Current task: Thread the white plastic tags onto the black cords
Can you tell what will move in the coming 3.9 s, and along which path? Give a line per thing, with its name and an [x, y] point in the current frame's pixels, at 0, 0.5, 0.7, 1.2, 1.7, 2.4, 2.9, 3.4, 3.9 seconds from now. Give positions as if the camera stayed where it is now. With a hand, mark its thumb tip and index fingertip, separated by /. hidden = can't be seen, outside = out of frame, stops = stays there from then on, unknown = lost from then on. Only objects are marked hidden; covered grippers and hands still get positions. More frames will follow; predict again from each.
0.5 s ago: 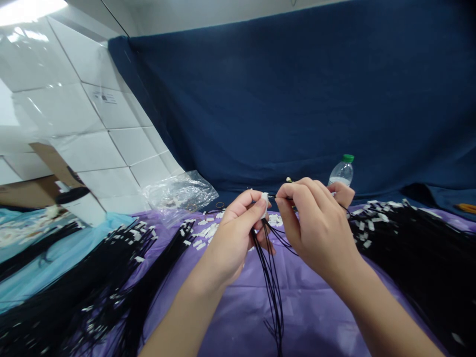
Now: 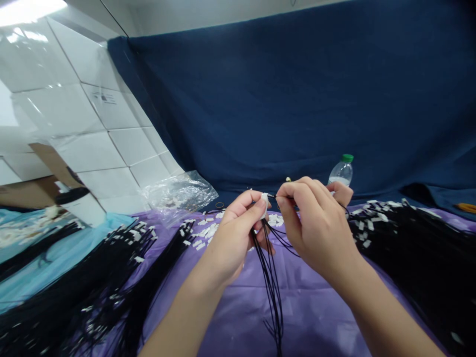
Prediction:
single black cord: [286, 246] [287, 246] [291, 247] [333, 183] [356, 184] [293, 247] [289, 246] stops
left hand: [270, 196]/[267, 209] [271, 196]/[267, 208] [269, 196]/[266, 207] [252, 188]/[250, 198] [251, 188]/[249, 196] [268, 195]/[268, 207] stops
right hand: [282, 195]/[281, 203] [283, 195]/[281, 202] [289, 194]/[283, 199] [339, 178]/[339, 173] [367, 157]/[353, 166] [282, 198]/[279, 199] [281, 199]/[279, 203] stops

